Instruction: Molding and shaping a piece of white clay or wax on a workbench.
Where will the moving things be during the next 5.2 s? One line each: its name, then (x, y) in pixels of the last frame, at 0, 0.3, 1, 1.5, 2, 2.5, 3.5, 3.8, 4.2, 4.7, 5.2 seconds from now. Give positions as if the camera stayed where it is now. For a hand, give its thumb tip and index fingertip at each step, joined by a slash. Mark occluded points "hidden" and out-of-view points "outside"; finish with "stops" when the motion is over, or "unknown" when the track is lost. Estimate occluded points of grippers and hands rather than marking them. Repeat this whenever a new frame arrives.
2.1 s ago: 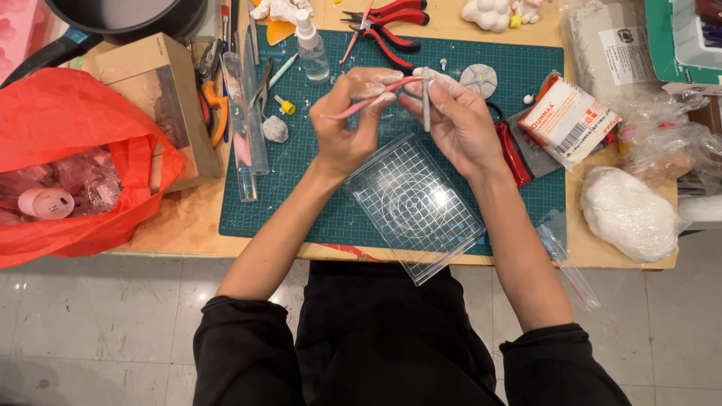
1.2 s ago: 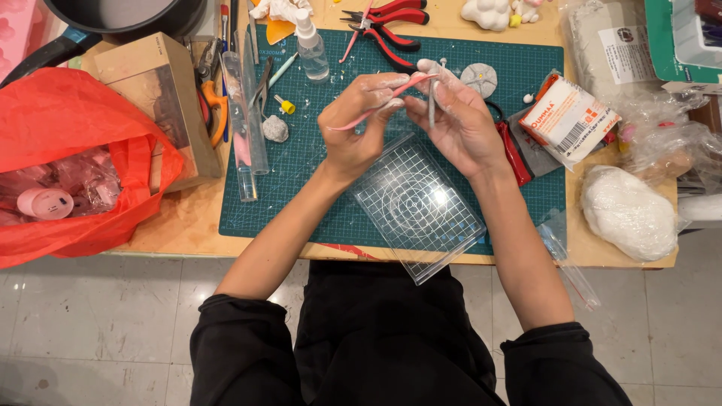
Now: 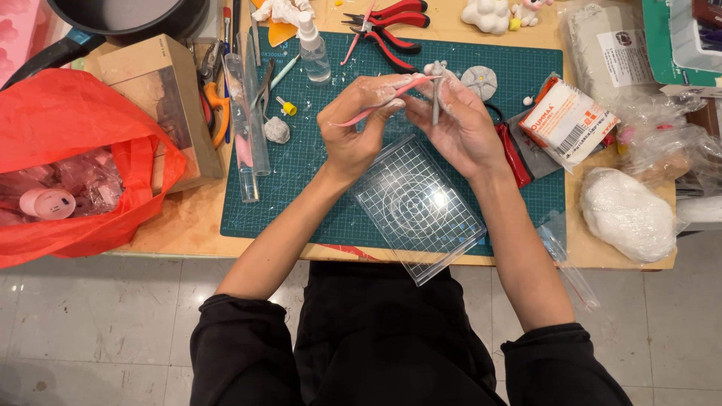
pink sculpting tool: (384, 101) (386, 102) (385, 98) (386, 100) (386, 97) (371, 85) (333, 126) (320, 141) stops
gray-white clay stick: (435, 98) (436, 99) (436, 98) (435, 98) (437, 97) (433, 98) (421, 103) (417, 109) (414, 116) (413, 115) (422, 121)
left hand: (398, 99)/(394, 92) (398, 100)/(401, 90) (396, 99)/(396, 87) (400, 100)/(401, 89) (398, 98)/(396, 87) (378, 83)/(371, 84) (394, 93)/(399, 78) (391, 99)/(402, 85) (408, 110)/(408, 91) (402, 106)/(411, 92) (401, 93)/(404, 89)
right hand: (446, 86)/(427, 73) (446, 86)/(424, 74) (445, 88)/(424, 74) (444, 85)/(419, 74) (448, 86)/(422, 79) (446, 86)/(427, 70) (427, 96)/(409, 83) (422, 101)/(408, 88) (420, 104)/(410, 85) (424, 102)/(415, 87) (420, 109)/(416, 77)

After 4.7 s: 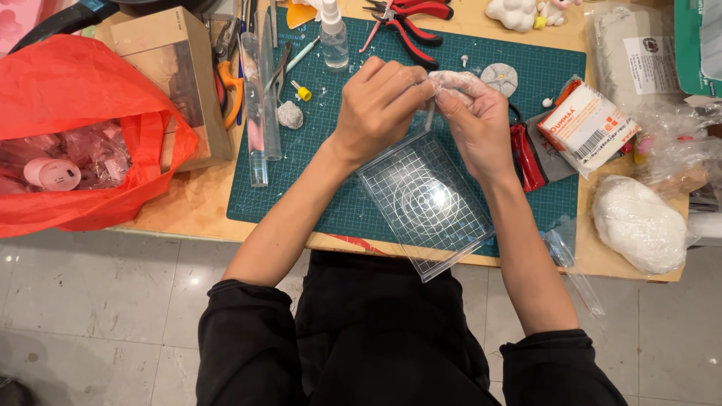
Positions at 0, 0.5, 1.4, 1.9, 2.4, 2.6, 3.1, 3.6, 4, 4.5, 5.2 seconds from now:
gray-white clay stick: (431, 107) (438, 114) (462, 71) (463, 75) (467, 80) (468, 80) (471, 79) (470, 80) (465, 85) (456, 79) (426, 72)
left hand: (421, 97)/(432, 82) (420, 84)/(423, 80) (434, 92)/(434, 54) (431, 84)/(432, 78) (431, 84)/(432, 76) (432, 86)/(433, 78) (431, 88)/(431, 79) (434, 87)/(436, 69) (428, 87)/(433, 74) (425, 81)/(429, 70) (424, 79)/(428, 65)
right hand: (443, 94)/(434, 78) (438, 101)/(435, 68) (463, 77)/(459, 65) (454, 81)/(452, 70) (450, 85)/(451, 76) (450, 85)/(451, 79) (453, 85)/(450, 81) (453, 86)/(453, 77) (447, 91)/(451, 78) (456, 84)/(458, 72) (459, 78)/(436, 79)

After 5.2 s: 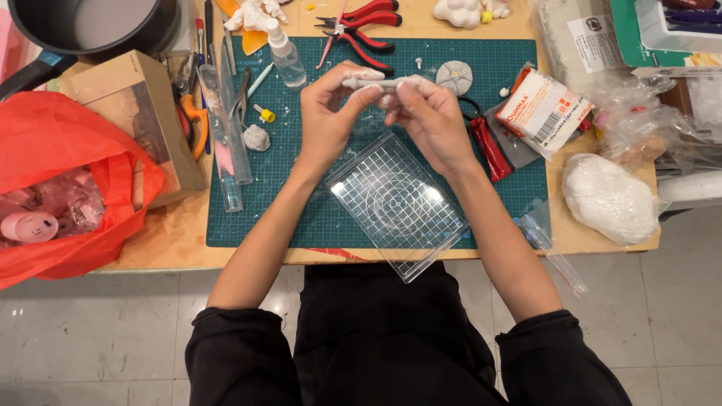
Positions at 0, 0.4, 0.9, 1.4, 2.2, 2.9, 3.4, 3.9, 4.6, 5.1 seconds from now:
gray-white clay stick: (378, 83) (375, 79) (373, 85) (373, 87) (376, 86) (362, 73) (352, 62) (362, 73) (472, 19) (474, 52)
clay-covered LED tea light: (453, 78) (453, 78) (453, 78) (453, 78) (453, 78) (435, 77) (454, 58) (443, 67) (448, 83) (448, 83)
left hand: (376, 90)/(378, 77) (370, 82)/(373, 77) (375, 90)/(378, 79) (380, 93)/(382, 83) (379, 98)/(380, 76) (361, 77)/(369, 67) (353, 66)/(361, 57) (359, 74)/(368, 67) (476, 34)/(461, 14) (476, 48)/(456, 36)
right hand: (410, 86)/(390, 89) (413, 81)/(391, 78) (408, 92)/(393, 86) (409, 90)/(394, 91) (415, 84)/(402, 86) (431, 91)/(441, 62) (455, 69)/(456, 48) (474, 50)/(465, 43) (457, 51)/(459, 17) (462, 63)/(468, 51)

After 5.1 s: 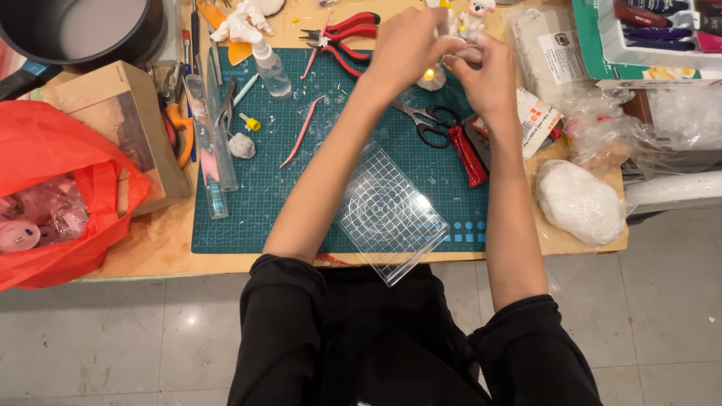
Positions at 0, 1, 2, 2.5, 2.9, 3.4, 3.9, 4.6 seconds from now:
gray-white clay stick: (460, 47) (449, 63) (451, 73) (448, 75) (468, 49) (470, 42) stops
left hand: (461, 43)/(441, 31) (412, 75)/(406, 64) (417, 13)/(419, 2) (420, 72)/(419, 67) (436, 61)/(438, 54) (457, 48)/(457, 40) stops
right hand: (448, 58)/(454, 47) (434, 74)/(437, 68) (434, 84)/(438, 77) (434, 85)/(436, 80) (468, 50)/(460, 53) (488, 44)/(471, 49) (489, 45)/(471, 47) (487, 45)/(466, 46)

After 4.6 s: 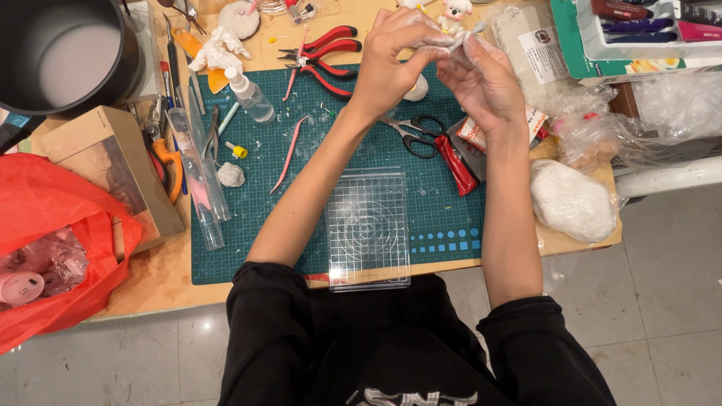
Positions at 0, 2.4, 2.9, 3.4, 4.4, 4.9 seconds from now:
gray-white clay stick: (460, 38) (608, 50) (489, 86) (489, 40) (462, 103) (425, 76)
black bottle with patterned label: hidden hidden (487, 61) (462, 66) (417, 74) (418, 49)
right hand: (475, 39)/(453, 41) (619, 49)/(595, 45) (518, 85)/(496, 77) (480, 53)/(480, 45) (469, 93)/(406, 59) (441, 81)/(426, 76)

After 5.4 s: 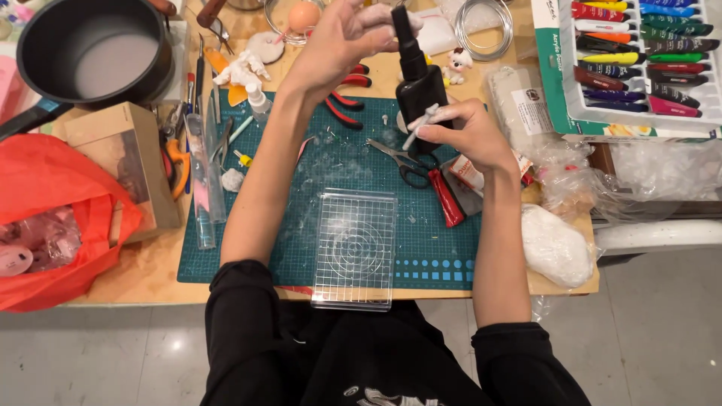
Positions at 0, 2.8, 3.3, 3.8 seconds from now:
gray-white clay stick: (420, 127) hidden (510, 90) (463, 112)
black bottle with patterned label: (422, 104) (481, 105) (486, 95) (449, 105)
black bottle cap: (402, 23) (386, 112) hidden hidden
right hand: (420, 136)/(415, 128) (511, 103)/(478, 94) (521, 90)/(497, 84) (472, 107)/(453, 103)

